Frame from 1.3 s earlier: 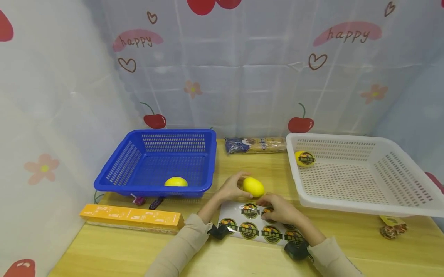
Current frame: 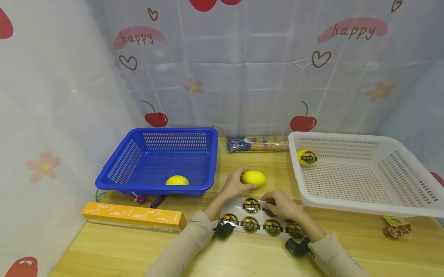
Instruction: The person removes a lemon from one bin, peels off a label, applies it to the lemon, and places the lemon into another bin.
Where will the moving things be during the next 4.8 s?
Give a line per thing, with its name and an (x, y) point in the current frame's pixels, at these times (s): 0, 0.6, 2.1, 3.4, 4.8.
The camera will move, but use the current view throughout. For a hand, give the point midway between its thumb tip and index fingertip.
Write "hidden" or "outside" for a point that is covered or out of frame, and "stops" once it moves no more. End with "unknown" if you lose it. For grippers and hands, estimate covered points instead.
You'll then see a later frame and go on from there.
yellow lemon: (254, 178) (254, 180) (253, 166) stops
round black fruit sticker: (251, 205) (251, 206) (253, 200) (250, 193) (252, 161)
left hand: (255, 178) (256, 178) (253, 194) (247, 189) (247, 159)
right hand: (263, 205) (263, 205) (264, 199) (263, 197) (264, 157)

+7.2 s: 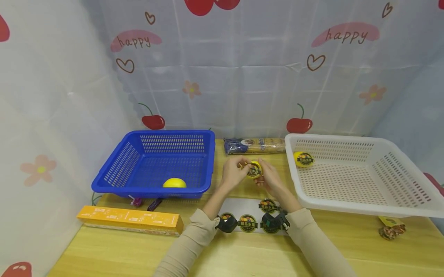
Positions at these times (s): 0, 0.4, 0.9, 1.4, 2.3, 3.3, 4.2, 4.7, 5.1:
yellow lemon: (254, 168) (251, 169) (250, 169) (251, 168) (252, 166) (256, 167) (277, 160) (302, 154) (330, 140)
round black fruit sticker: (255, 169) (252, 168) (253, 170) (252, 168) (252, 167) (256, 165) (280, 159) (304, 152) (333, 138)
left hand: (252, 165) (251, 163) (252, 162) (251, 159) (250, 159) (248, 162) (231, 159) (262, 161) (278, 161)
right hand: (257, 161) (257, 161) (257, 160) (256, 159) (254, 160) (263, 161) (283, 153) (308, 145) (337, 131)

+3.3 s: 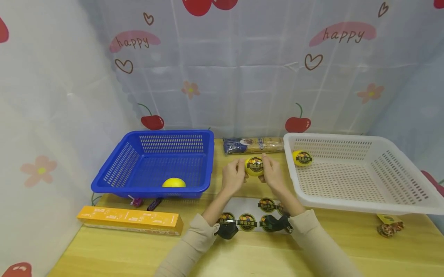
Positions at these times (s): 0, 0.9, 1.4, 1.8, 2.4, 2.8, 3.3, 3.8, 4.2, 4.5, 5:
yellow lemon: (255, 166) (276, 159) (301, 153) (328, 139) (331, 137) (328, 147) (323, 157) stops
round black fruit sticker: (255, 165) (278, 158) (303, 151) (331, 136) (333, 135) (329, 145) (324, 154) (324, 157) stops
left hand: (247, 161) (230, 159) (261, 161) (277, 160) (293, 164) stops
right hand: (262, 160) (282, 152) (306, 144) (335, 130) (339, 129) (333, 139) (325, 150) (322, 154) (324, 156) (329, 155) (337, 144)

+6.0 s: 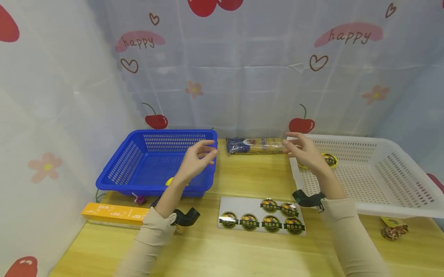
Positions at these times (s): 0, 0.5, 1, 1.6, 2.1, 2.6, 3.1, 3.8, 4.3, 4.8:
yellow lemon: (170, 182) (170, 182) (170, 182) (170, 182) (170, 182) (181, 184) (181, 185) (185, 184) (189, 156) (203, 156)
left hand: (218, 148) (181, 144) (172, 141) (185, 158) (185, 179) (184, 183) (186, 186) (190, 184) (194, 158) (206, 158)
right hand: (286, 138) (242, 142) (224, 145) (216, 151) (215, 151) (214, 151) (213, 158) (215, 160) (216, 159) (227, 154)

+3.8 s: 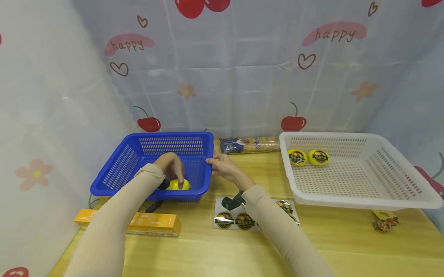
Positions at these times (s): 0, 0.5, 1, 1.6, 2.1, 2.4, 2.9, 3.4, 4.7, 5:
yellow lemon: (178, 185) (181, 157) (195, 157) (234, 165) (251, 174) (252, 179) (251, 181) (250, 180) stops
round black fruit sticker: (264, 204) (264, 204) (264, 204) (264, 204) (264, 204) (264, 204) (264, 204) (264, 206) (258, 203) (253, 200)
left hand: (184, 186) (187, 159) (199, 159) (238, 164) (254, 175) (256, 179) (254, 181) (253, 180) (250, 179) (251, 195)
right hand: (208, 161) (209, 160) (220, 154) (255, 158) (270, 168) (270, 179) (267, 194) (267, 207) (265, 197) (260, 193)

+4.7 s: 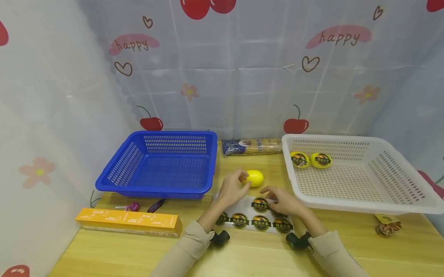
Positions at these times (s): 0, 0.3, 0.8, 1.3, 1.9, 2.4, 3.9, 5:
yellow lemon: (254, 178) (254, 178) (254, 178) (254, 178) (254, 178) (253, 179) (254, 165) (251, 162)
round black fruit sticker: (260, 205) (255, 201) (253, 203) (249, 191) (251, 181) (253, 181) (254, 163) (254, 162)
left hand: (252, 180) (252, 197) (253, 197) (247, 187) (248, 177) (250, 177) (252, 157) (253, 154)
right hand: (266, 199) (262, 195) (263, 197) (266, 195) (268, 168) (260, 171) (259, 157) (259, 155)

